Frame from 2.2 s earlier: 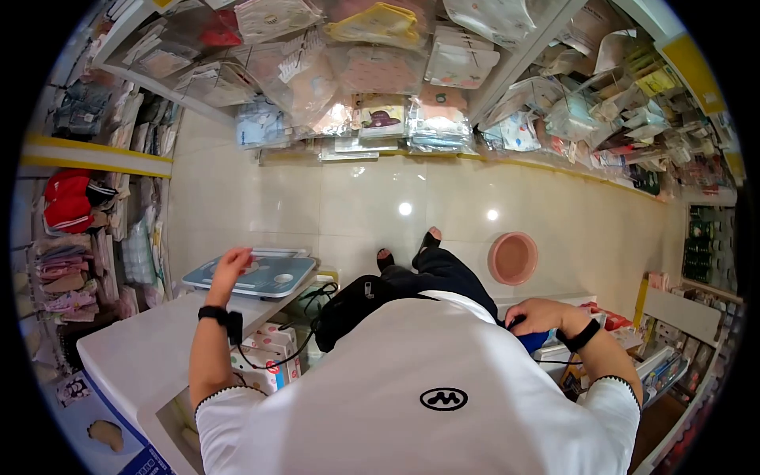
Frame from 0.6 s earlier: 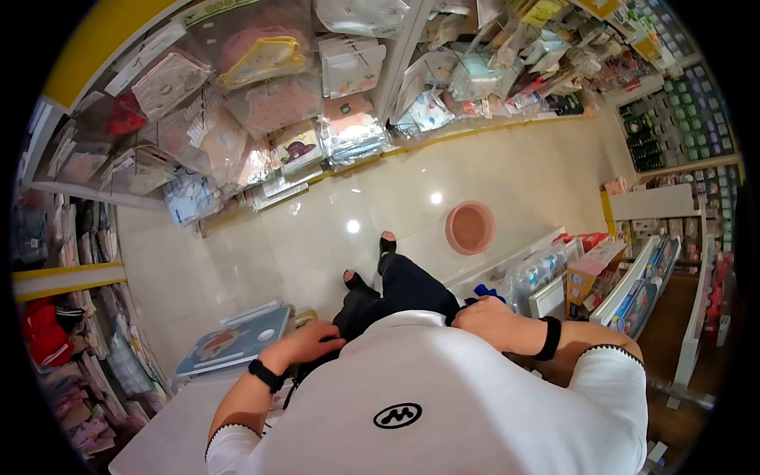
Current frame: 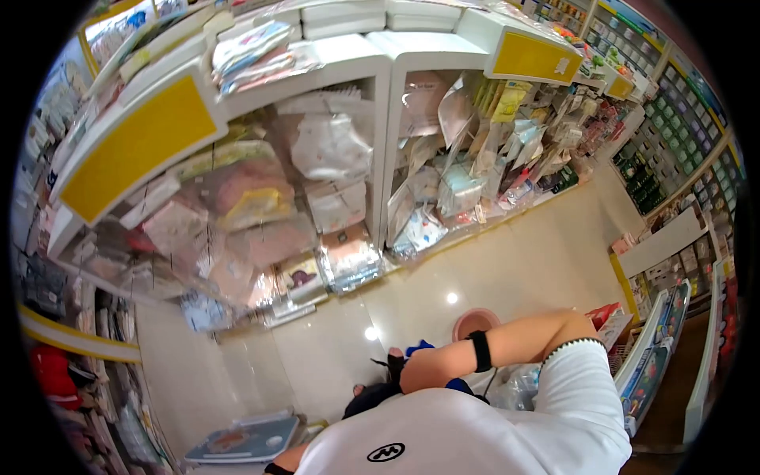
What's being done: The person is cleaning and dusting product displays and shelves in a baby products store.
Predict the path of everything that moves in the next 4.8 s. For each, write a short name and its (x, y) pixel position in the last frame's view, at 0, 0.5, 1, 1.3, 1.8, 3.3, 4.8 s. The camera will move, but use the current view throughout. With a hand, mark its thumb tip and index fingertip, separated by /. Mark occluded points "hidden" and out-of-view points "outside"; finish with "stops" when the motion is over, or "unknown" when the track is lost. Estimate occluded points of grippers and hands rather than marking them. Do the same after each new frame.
blue cleaning cloth: (423, 351) (471, 272) (450, 295) (467, 271) (594, 159) (568, 32) (499, 213)
floral baby bib in clear plastic bag: hidden (523, 11) (523, 11) (523, 11) (523, 11) (536, 0) (419, 171)
left hand: (343, 451)/(346, 447) (401, 269)/(400, 254) (448, 292)/(449, 290) (479, 273)/(469, 278) (391, 130)/(399, 126) (450, 144)/(452, 148) (407, 159)/(406, 156)
right hand: (419, 393)/(424, 386) (477, 267)/(470, 251) (466, 290)/(474, 278) (471, 272)/(472, 265) (615, 162)/(600, 150) (574, 8)/(576, 11) (496, 190)/(484, 175)

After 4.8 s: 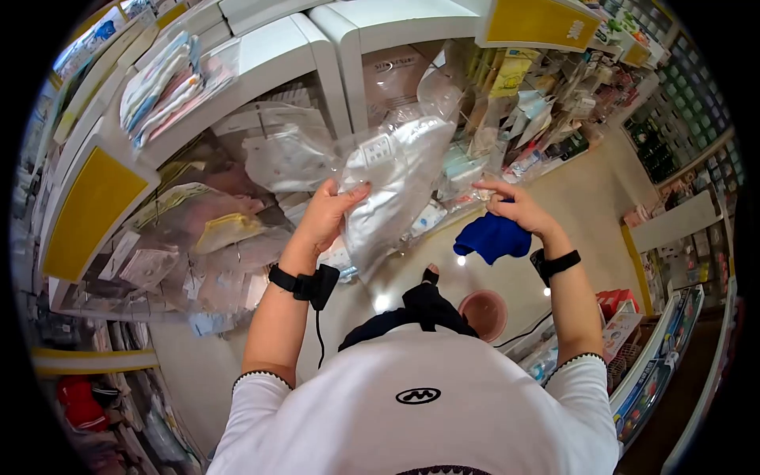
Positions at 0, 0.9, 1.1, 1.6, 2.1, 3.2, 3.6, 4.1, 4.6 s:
blue cleaning cloth: (494, 237) (464, 224) (465, 226) (473, 221) (463, 217) (462, 261) (457, 274) (460, 246) (467, 264)
floral baby bib in clear plastic bag: (392, 184) (391, 221) (399, 218) (405, 213) (416, 208) (407, 237) (415, 244) (411, 232) (410, 242)
left hand: (366, 186)/(368, 176) (339, 197)/(339, 183) (348, 202)/(345, 200) (337, 214)/(342, 204) (401, 224)/(399, 212) (378, 235)/(388, 225) (401, 243)/(411, 231) (379, 226)/(376, 215) (401, 221)/(411, 228)
right hand: (491, 208)/(477, 184) (466, 180)/(463, 189) (472, 184)/(466, 189) (483, 178)/(477, 181) (465, 176)/(460, 174) (460, 235)/(455, 202) (456, 245)/(448, 225) (468, 221)/(465, 216) (426, 265)/(425, 258)

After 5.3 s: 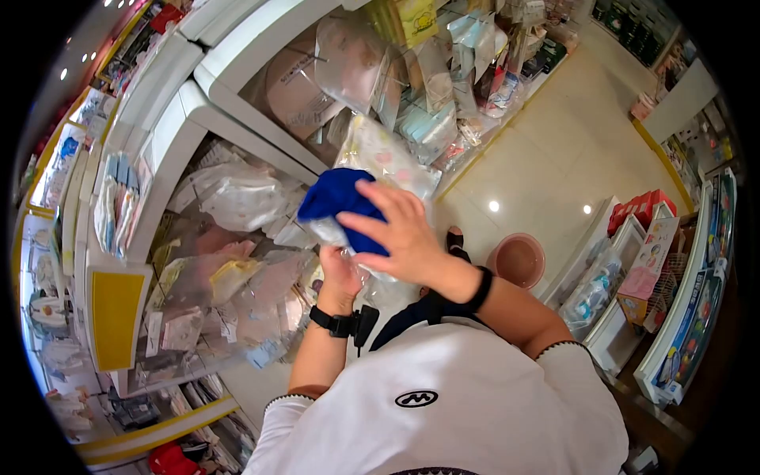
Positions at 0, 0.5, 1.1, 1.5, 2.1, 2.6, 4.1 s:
blue cleaning cloth: (344, 207) (462, 188) hidden outside outside outside (352, 68)
floral baby bib in clear plastic bag: (380, 184) (349, 201) (113, 222) (147, 93) (174, 83) (177, 71) (136, 184)
left hand: (334, 233)/(355, 213) (283, 217)/(316, 191) (120, 271)/(108, 251) (143, 94)/(124, 131) (183, 76)/(163, 96) (201, 61)/(183, 71) (131, 269)/(112, 240)
right hand: (368, 248)/(358, 214) (454, 166)/(451, 162) unknown

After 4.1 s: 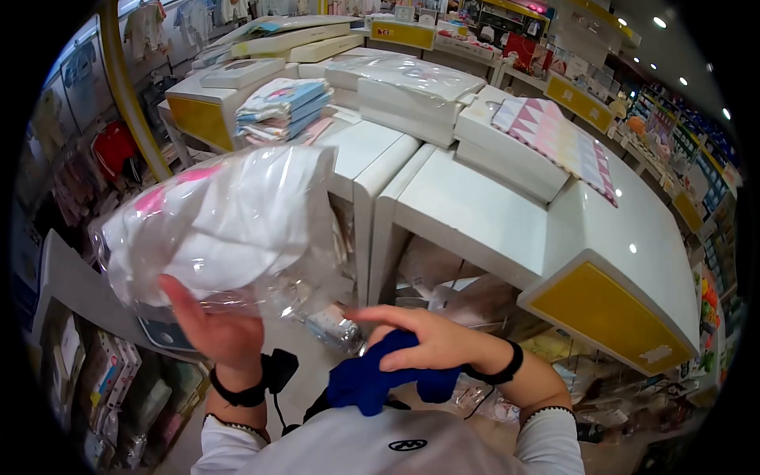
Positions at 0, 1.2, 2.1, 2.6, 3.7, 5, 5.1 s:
blue cleaning cloth: (386, 374) (728, 278) (730, 235) (697, 263) (520, 143) (338, 118) (284, 196)
floral baby bib in clear plastic bag: (226, 226) (613, 29) (694, 195) (649, 207) hidden hidden (655, 230)
packaged white cloth with blue bear print: (404, 76) (404, 76) (404, 76) (404, 76) (404, 76) (364, 89) (328, 157)
left hand: (159, 285)/(176, 236) (305, 306)/(345, 257) (485, 342)/(495, 335) (428, 345)/(436, 338) (250, 198)/(256, 185) (255, 196)/(283, 154) (262, 225)/(307, 185)

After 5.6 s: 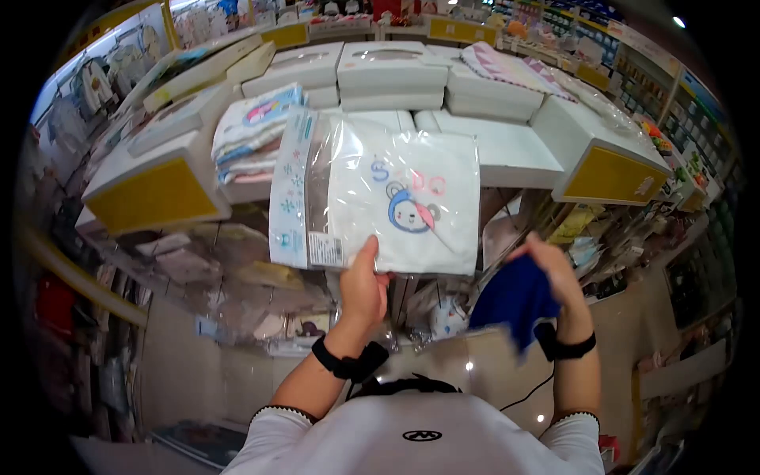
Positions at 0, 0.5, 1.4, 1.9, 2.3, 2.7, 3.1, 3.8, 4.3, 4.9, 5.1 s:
blue cleaning cloth: (514, 300) (409, 189) (504, 80) (335, 43) (368, 73) outside (282, 68) (302, 46) (326, 46) outside (551, 60)
packaged white cloth with blue bear print: (380, 196) (394, 207) (245, 282) (142, 328) (137, 297) (128, 300) (140, 314) (155, 321) (151, 321) (172, 222) (234, 187)
left hand: (371, 238)/(379, 226) (390, 253)/(401, 244) (236, 347)/(239, 322) (147, 374)/(144, 358) (135, 339)/(133, 327) (127, 337)/(127, 325) (139, 353)/(139, 339) (164, 352)/(153, 351) (149, 356)/(150, 341) (137, 298)/(137, 264) (178, 232)/(192, 199)
right hand: (529, 242)/(511, 250) (438, 198)/(422, 181) (511, 60)/(491, 39) (342, 26)/(328, 18) (383, 76)/(370, 56) outside (278, 66)/(273, 55) (317, 39)/(300, 43) (330, 38)/(323, 46) outside (574, 74)/(580, 42)

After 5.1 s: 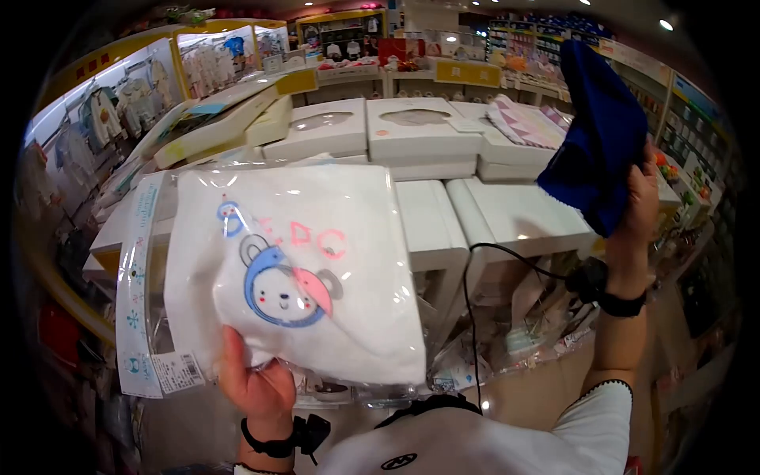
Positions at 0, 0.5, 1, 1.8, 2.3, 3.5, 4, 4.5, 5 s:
blue cleaning cloth: (596, 140) (548, 129) (644, 245) (636, 273) (613, 314) (658, 150) (535, 156) (478, 97) (525, 109)
packaged white cloth with blue bear print: (273, 279) (274, 263) (361, 112) (360, 119) stops
pastel triangle-patterned cloth: (528, 122) (528, 122) (528, 122) (528, 122) (561, 131) (463, 361) (455, 294) (467, 263) (463, 250)
left hand: (222, 340)/(232, 301) (240, 340)/(240, 295) (365, 137)/(362, 128) (460, 122)/(430, 98) (528, 149)/(528, 141) (428, 281)/(443, 268) (428, 253)/(438, 241) (418, 260)/(431, 242) (416, 255)/(431, 238)
right hand: (618, 157)/(622, 118) (582, 84)/(577, 42) (661, 251)/(652, 229) (647, 272)/(643, 255) (628, 317)/(620, 298) (670, 147)/(666, 114) (545, 151)/(532, 138) (495, 92)/(471, 92) (522, 93)/(510, 90)

